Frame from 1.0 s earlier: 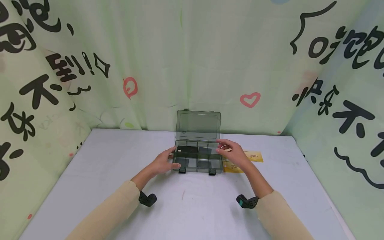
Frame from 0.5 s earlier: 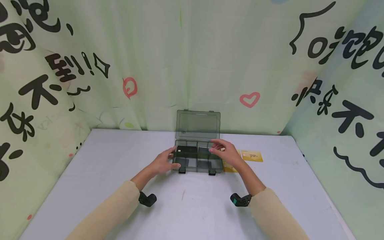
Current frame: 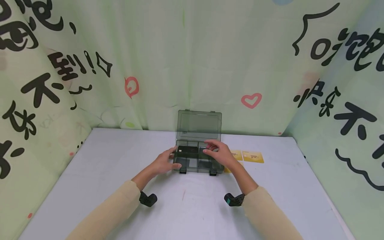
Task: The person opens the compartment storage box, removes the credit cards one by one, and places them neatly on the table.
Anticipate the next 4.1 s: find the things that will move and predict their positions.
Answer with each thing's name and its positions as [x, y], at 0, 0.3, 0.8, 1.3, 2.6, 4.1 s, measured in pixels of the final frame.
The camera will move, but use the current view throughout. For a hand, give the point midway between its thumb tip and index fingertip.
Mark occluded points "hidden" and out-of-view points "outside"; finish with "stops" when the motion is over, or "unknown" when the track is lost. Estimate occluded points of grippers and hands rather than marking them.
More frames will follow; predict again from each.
right hand: [208, 146] [206, 146] [204, 146] [202, 146] stops

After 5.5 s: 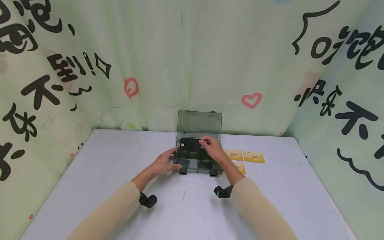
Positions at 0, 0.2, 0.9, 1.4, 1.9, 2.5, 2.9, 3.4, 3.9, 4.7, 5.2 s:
black credit card: [190, 145] [192, 145] [201, 143] [207, 144] [212, 146] [220, 149] [223, 151] [231, 153] [236, 154] [244, 157] [250, 160]
right hand: [205, 142] [206, 141] [215, 142] [220, 142] [226, 145] [234, 147] [236, 148] [243, 150] [248, 152] [257, 155] [263, 158]

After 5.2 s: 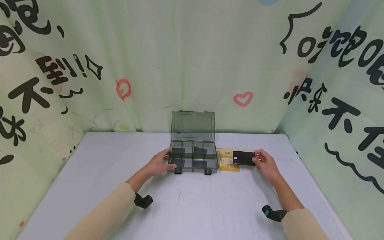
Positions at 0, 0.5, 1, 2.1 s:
black credit card: [244, 158] [249, 162] [252, 165] [251, 167]
right hand: [256, 155] [261, 159] [264, 162] [263, 165]

